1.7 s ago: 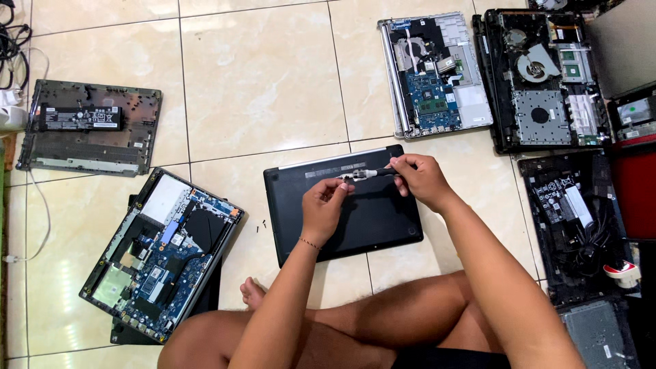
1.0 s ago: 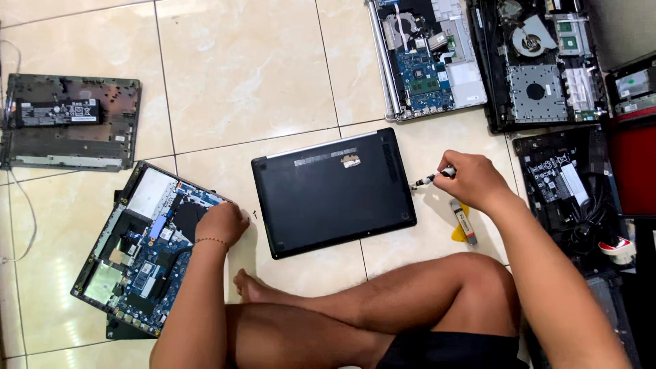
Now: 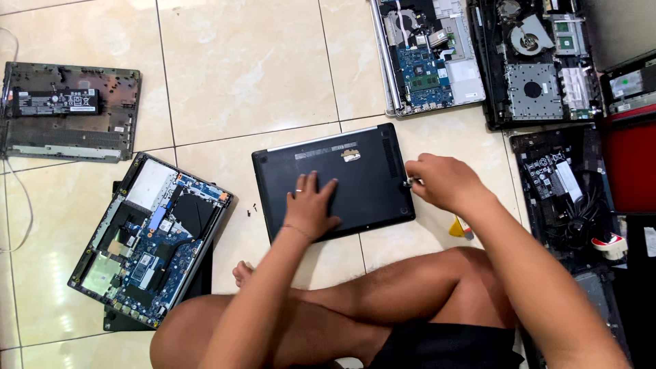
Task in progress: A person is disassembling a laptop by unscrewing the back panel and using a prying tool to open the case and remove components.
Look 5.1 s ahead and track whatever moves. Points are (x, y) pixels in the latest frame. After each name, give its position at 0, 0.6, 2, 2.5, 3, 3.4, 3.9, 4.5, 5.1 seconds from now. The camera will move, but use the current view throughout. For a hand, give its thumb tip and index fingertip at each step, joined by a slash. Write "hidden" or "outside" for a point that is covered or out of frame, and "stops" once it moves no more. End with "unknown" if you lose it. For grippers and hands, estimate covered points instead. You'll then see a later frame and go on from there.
black and silver screwdriver: (414, 181) hidden (417, 180) (417, 180) (420, 180) (426, 178) (372, 180) (273, 212) (264, 214)
tiny black screw: hidden hidden hidden hidden hidden (408, 185) (344, 191) hidden hidden
left hand: (337, 221)/(332, 181) (351, 227)/(342, 183) (351, 228)/(342, 184) (351, 227)/(342, 184) (351, 228)/(343, 184) (351, 228)/(343, 185) (344, 194)/(342, 193) (255, 214)/(251, 213) (258, 211)/(254, 208)
right hand: (415, 183)/(414, 178) (407, 183)/(409, 170) (427, 168)/(426, 156) (428, 172)/(426, 164) (427, 181)/(422, 169) (432, 172)/(437, 173) (386, 173)/(384, 168) (274, 212)/(277, 205) (269, 212)/(268, 207)

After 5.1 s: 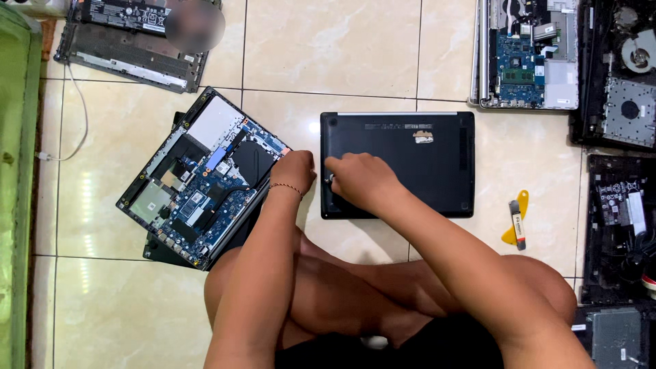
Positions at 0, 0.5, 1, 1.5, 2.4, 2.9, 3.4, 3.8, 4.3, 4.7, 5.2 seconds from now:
black and silver screwdriver: (331, 178) hidden hidden hidden hidden hidden hidden hidden hidden (339, 208) (334, 209)
left hand: (312, 174)/(307, 171) (319, 180)/(317, 183) (315, 179)/(311, 185) (317, 177)/(313, 185) (313, 182)/(309, 185) (316, 180)/(314, 188) (317, 183)/(311, 184) (321, 184)/(314, 181) (324, 185)/(323, 181) (315, 186)/(311, 185) (315, 187)/(305, 185)
right hand: (338, 178)/(335, 172) (339, 177)/(339, 182) (326, 179)/(318, 173) (322, 189)/(304, 177) (319, 182)/(317, 170) (320, 176)/(318, 164) (324, 187)/(315, 172) (329, 178)/(324, 171) (331, 176)/(330, 165) (346, 210)/(344, 201) (343, 207)/(339, 204)

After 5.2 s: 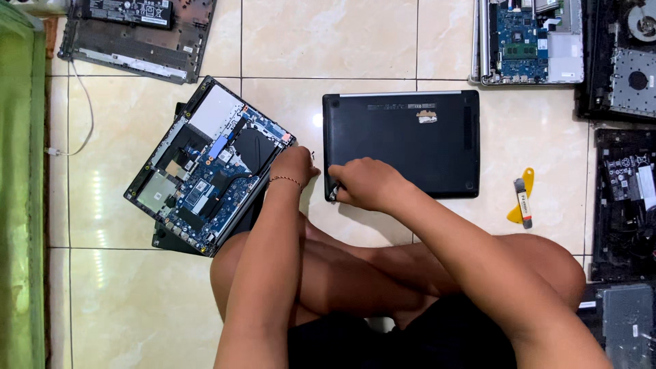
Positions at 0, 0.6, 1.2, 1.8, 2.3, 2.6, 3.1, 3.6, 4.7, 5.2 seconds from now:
black and silver screwdriver: (335, 190) hidden hidden hidden hidden hidden hidden hidden (338, 187) (405, 190)
left hand: (317, 172)/(308, 170) (328, 178)/(322, 184) (320, 178)/(321, 181) (322, 176)/(321, 179) (319, 174)/(322, 178) (319, 176)/(320, 177) (319, 176)/(318, 174) (321, 176)/(320, 174) (327, 196)/(327, 192) (317, 174)/(310, 175)
right hand: (344, 188)/(341, 185) (332, 202)/(326, 197) (321, 205)/(313, 201) (326, 198)/(324, 192) (325, 194)/(321, 180) (330, 192)/(320, 183) (325, 192)/(317, 179) (329, 200)/(312, 181) (344, 189)/(343, 181) (406, 191)/(406, 188)

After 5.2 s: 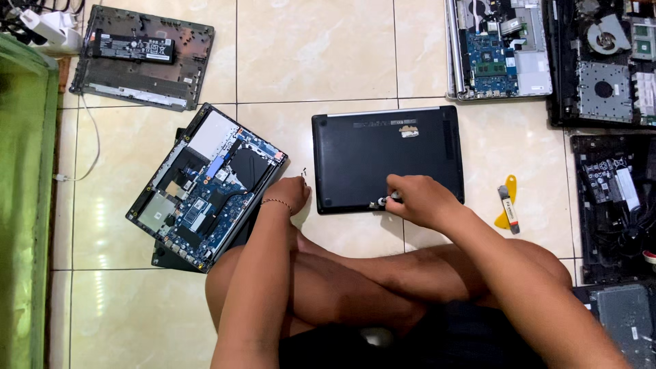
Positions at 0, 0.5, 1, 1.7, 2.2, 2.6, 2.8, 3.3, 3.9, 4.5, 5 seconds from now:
black and silver screwdriver: (388, 199) (381, 203) hidden hidden hidden hidden hidden hidden hidden (371, 207) (405, 197)
left hand: (308, 189)/(303, 191) (304, 194)/(301, 190) (305, 194)/(299, 191) (311, 176)/(308, 172) (351, 205)/(356, 184) (349, 209)/(355, 184) (350, 210)/(356, 184) (350, 209)/(357, 182) (349, 210)/(355, 186) (350, 211)/(359, 191) (351, 200)/(349, 199)
right hand: (389, 200)/(390, 196) (382, 202)/(382, 200) (380, 211)/(383, 210) (367, 213)/(365, 215) (369, 207)/(356, 197) (370, 206)/(357, 190) (372, 209)/(354, 194) (371, 205)/(357, 189) (379, 210)/(361, 189) (380, 211)/(372, 198) (412, 195)/(409, 190)

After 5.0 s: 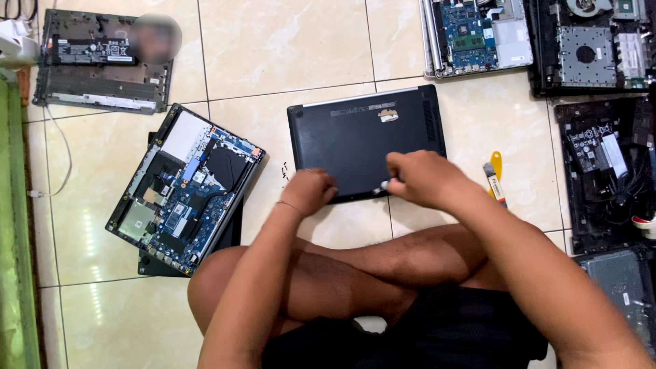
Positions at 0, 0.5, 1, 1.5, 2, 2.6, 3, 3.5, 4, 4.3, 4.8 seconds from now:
black and silver screwdriver: (387, 184) (419, 180) (410, 184) hidden hidden (405, 182) (409, 184) (406, 185) (406, 185) (413, 182) (460, 177)
left hand: (336, 190)/(334, 190) (287, 189)/(280, 190) (288, 190)/(279, 184) (362, 187)/(363, 179) (372, 202)/(386, 186) (374, 203)/(386, 186) (375, 200)/(386, 187) (381, 192)/(385, 189) (384, 193)/(390, 185) (390, 195)/(390, 188) (339, 169)/(335, 170)
right hand: (393, 182)/(390, 176) (426, 177)/(429, 175) (413, 186)/(409, 178) (411, 195)/(405, 190) (409, 186)/(406, 169) (410, 179)/(410, 167) (420, 183)/(400, 167) (414, 182)/(403, 168) (414, 184)/(414, 175) (417, 177)/(421, 176) (461, 181)/(464, 177)

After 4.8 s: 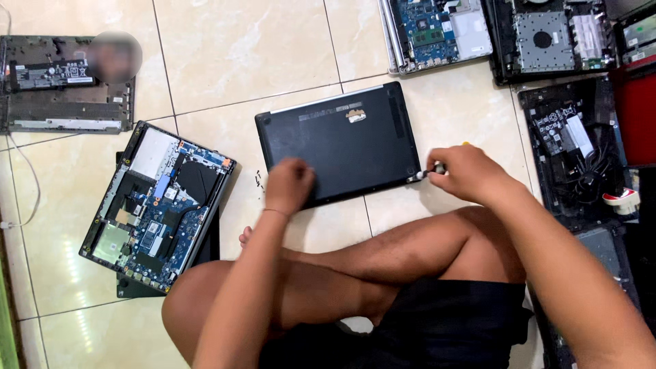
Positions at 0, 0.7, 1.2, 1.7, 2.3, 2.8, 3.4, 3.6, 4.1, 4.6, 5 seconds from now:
left hand: (313, 174)/(309, 174) (260, 194)/(255, 196) (271, 179)/(263, 170) (296, 183)/(294, 162) (315, 194)/(311, 166) (326, 205)/(319, 169) (335, 209)/(337, 169) (335, 207)/(338, 169) (335, 207)/(338, 170) (336, 205)/(337, 169) (340, 201)/(339, 170)
right hand: (430, 176)/(432, 172) (440, 167)/(447, 164) (435, 172)/(437, 171) (436, 176)/(431, 174) (438, 174)/(431, 171) (429, 168)/(439, 161) (430, 163)/(427, 155) (425, 166)/(422, 149) (431, 175)/(418, 150) (440, 176)/(427, 163) (445, 169)/(443, 164)

